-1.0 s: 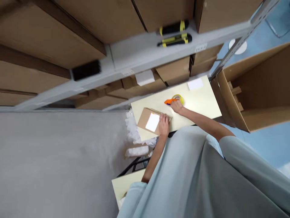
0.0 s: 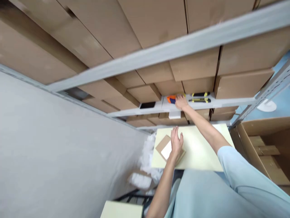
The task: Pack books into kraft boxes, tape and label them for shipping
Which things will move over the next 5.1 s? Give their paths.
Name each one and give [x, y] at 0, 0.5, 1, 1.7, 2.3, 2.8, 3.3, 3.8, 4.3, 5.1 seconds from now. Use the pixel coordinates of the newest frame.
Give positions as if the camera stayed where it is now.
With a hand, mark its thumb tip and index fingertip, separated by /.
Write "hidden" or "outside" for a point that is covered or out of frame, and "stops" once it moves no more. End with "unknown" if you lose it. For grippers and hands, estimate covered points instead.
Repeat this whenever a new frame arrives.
small taped kraft box: [169, 150] [172, 148] [170, 148] [168, 149] [177, 145] [180, 145] [189, 138] stops
white shipping label with yellow mark: [214, 127] [214, 127] [214, 127] [214, 127] [214, 127] [214, 127] [214, 127] [214, 127] [212, 127] [206, 127]
left hand: [180, 134]/[178, 126] [182, 150]/[177, 145] [182, 150]/[179, 145] [166, 132]/[165, 139] [171, 142]/[173, 143] [171, 145]/[173, 143] [184, 150]/[182, 147] [196, 134]/[194, 128] [211, 131]/[208, 130] [203, 121]/[203, 125]
right hand: [175, 102]/[175, 98] [191, 153]/[191, 149] [181, 145]/[179, 147] [184, 148]/[180, 150] [185, 143]/[192, 146] [189, 149]/[192, 147] [204, 149]/[204, 140] [218, 133]/[217, 130] [219, 129]/[218, 128] [211, 127]/[210, 124]

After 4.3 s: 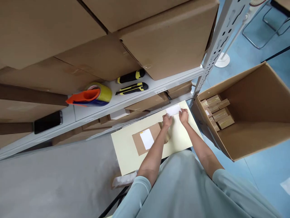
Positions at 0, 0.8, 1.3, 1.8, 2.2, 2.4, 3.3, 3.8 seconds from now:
white shipping label with yellow mark: [174, 110] [166, 114] [166, 114] [159, 123] [148, 138] [138, 155] [99, 194] [77, 210]
left hand: [173, 115]/[171, 115] [162, 108]/[164, 112] unknown
right hand: [180, 111]/[180, 109] [171, 113]/[170, 108] [174, 115]/[170, 108] [174, 115]/[170, 108] [172, 113]/[171, 107] [164, 118]/[168, 115] [94, 204]/[117, 194] [77, 216]/[103, 206]

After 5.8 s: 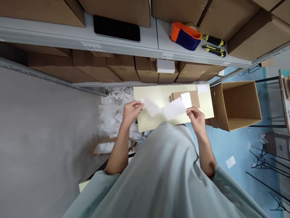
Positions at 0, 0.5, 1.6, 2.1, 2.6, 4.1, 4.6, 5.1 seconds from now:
white shipping label with yellow mark: [174, 109] [192, 109] [201, 103] [201, 103] [200, 105] [185, 99] stops
right hand: [188, 111]/[187, 113] [197, 110]/[195, 112] [204, 105]/[202, 107] [205, 105]/[204, 107] [205, 108]/[204, 109] [189, 97]/[189, 98] [187, 101]/[188, 98] [186, 93]/[188, 97]

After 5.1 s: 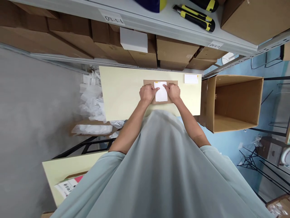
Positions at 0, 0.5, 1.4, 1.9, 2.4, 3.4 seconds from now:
small taped kraft box: [160, 91] [160, 91] [160, 91] [160, 91] [171, 108] [246, 126]
white shipping label with yellow mark: [161, 91] [161, 92] [161, 93] [161, 93] [175, 100] [249, 121]
right hand: [164, 85]/[167, 90] [165, 83]/[165, 86] [159, 102]/[159, 83] [174, 97]/[181, 90] [183, 118]/[184, 105] [247, 136]/[246, 133]

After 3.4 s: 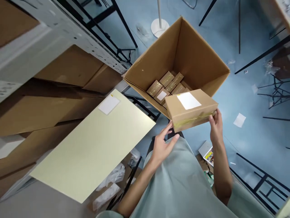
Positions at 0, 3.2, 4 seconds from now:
small taped kraft box: [191, 109] [167, 96] hidden
left hand: [177, 134]/[173, 121] [176, 102]/[173, 98] outside
right hand: [208, 115]/[213, 105] [175, 101]/[175, 101] outside

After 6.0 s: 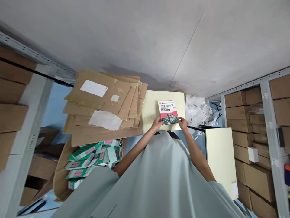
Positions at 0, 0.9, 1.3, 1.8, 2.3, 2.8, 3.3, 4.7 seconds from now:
pink and white book: [169, 112] [220, 141] [251, 167] [265, 177] [275, 170] [288, 175] outside outside
left hand: [167, 121]/[165, 119] [201, 143]/[203, 138] [226, 157]/[221, 149] [243, 164]/[235, 160] [249, 168]/[247, 166] [265, 160]/[253, 159] [270, 174]/[264, 170] [268, 189]/[262, 186]
right hand: [178, 119]/[177, 119] [212, 153]/[209, 151] [236, 173]/[229, 168] [246, 179]/[238, 176] [254, 164]/[249, 162] [272, 177]/[259, 169] [270, 175]/[264, 169] [271, 182]/[265, 176]

